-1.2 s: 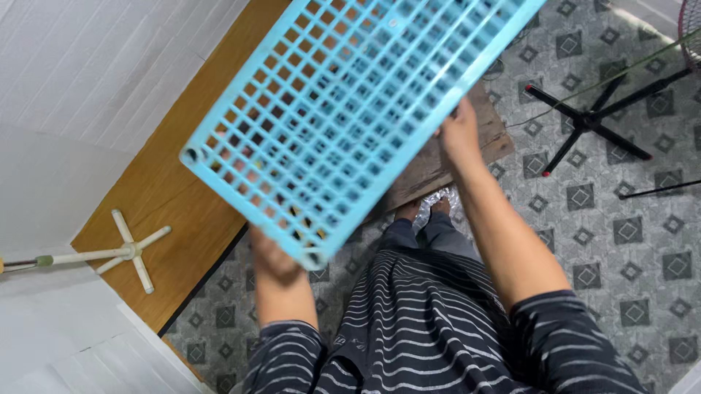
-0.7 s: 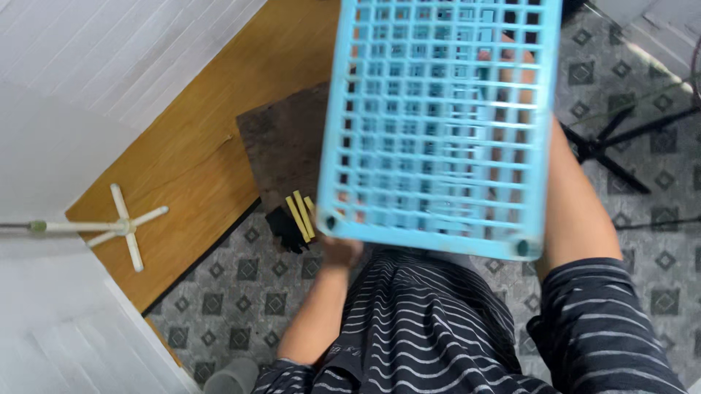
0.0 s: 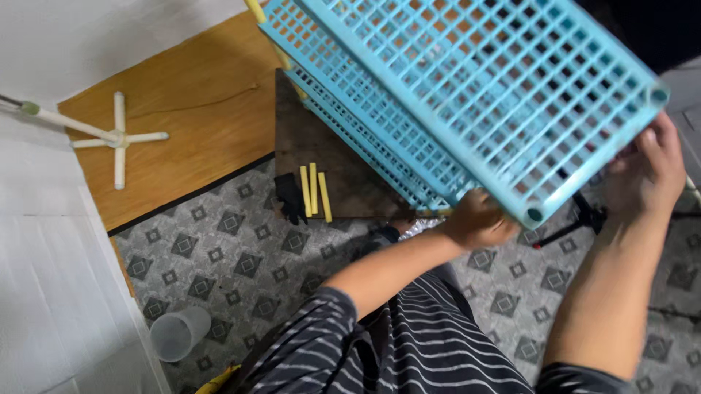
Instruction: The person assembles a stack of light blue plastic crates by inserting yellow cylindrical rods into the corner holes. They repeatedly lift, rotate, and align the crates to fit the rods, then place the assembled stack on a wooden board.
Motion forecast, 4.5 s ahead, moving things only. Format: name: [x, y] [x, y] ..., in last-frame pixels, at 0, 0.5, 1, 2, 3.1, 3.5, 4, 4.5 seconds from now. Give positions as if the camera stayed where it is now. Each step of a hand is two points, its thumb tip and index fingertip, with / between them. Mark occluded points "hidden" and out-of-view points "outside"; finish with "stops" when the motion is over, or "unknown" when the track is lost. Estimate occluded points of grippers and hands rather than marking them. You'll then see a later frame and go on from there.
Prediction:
light blue plastic lattice crate: [482, 88] [430, 74] [445, 50] [465, 54] [455, 79] [431, 148] [431, 183] [469, 61]
left hand: [526, 218]/[532, 206] [543, 227]/[552, 207] [492, 137]/[508, 122] [497, 156]/[497, 112] [483, 156]/[469, 102] [474, 207]/[452, 156] [465, 239]/[457, 181] [454, 120]/[476, 85]
right hand: [637, 136]/[633, 116] [542, 244]/[549, 216] [499, 200]/[506, 191] [501, 201]/[506, 191] [542, 181]/[527, 189] [536, 180]/[531, 183] [547, 169]/[537, 172] [518, 179]/[518, 176]

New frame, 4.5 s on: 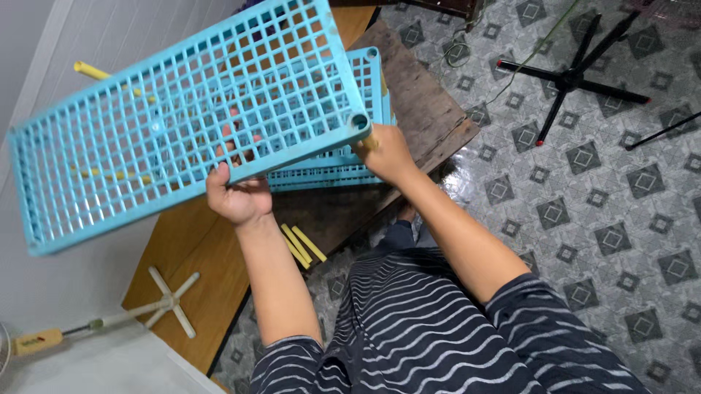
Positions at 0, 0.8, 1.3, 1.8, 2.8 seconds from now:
light blue plastic lattice crate: [192, 126] [222, 224] [180, 137] [183, 148] [166, 197]
left hand: [221, 167]/[227, 126] [265, 270]/[249, 212] [200, 178]/[206, 137] [197, 188]/[205, 147] [227, 235]/[205, 192]
right hand: [351, 139]/[352, 135] [342, 137]/[338, 123] [358, 136]/[350, 127] [351, 138]/[343, 125] [354, 142]/[344, 130]

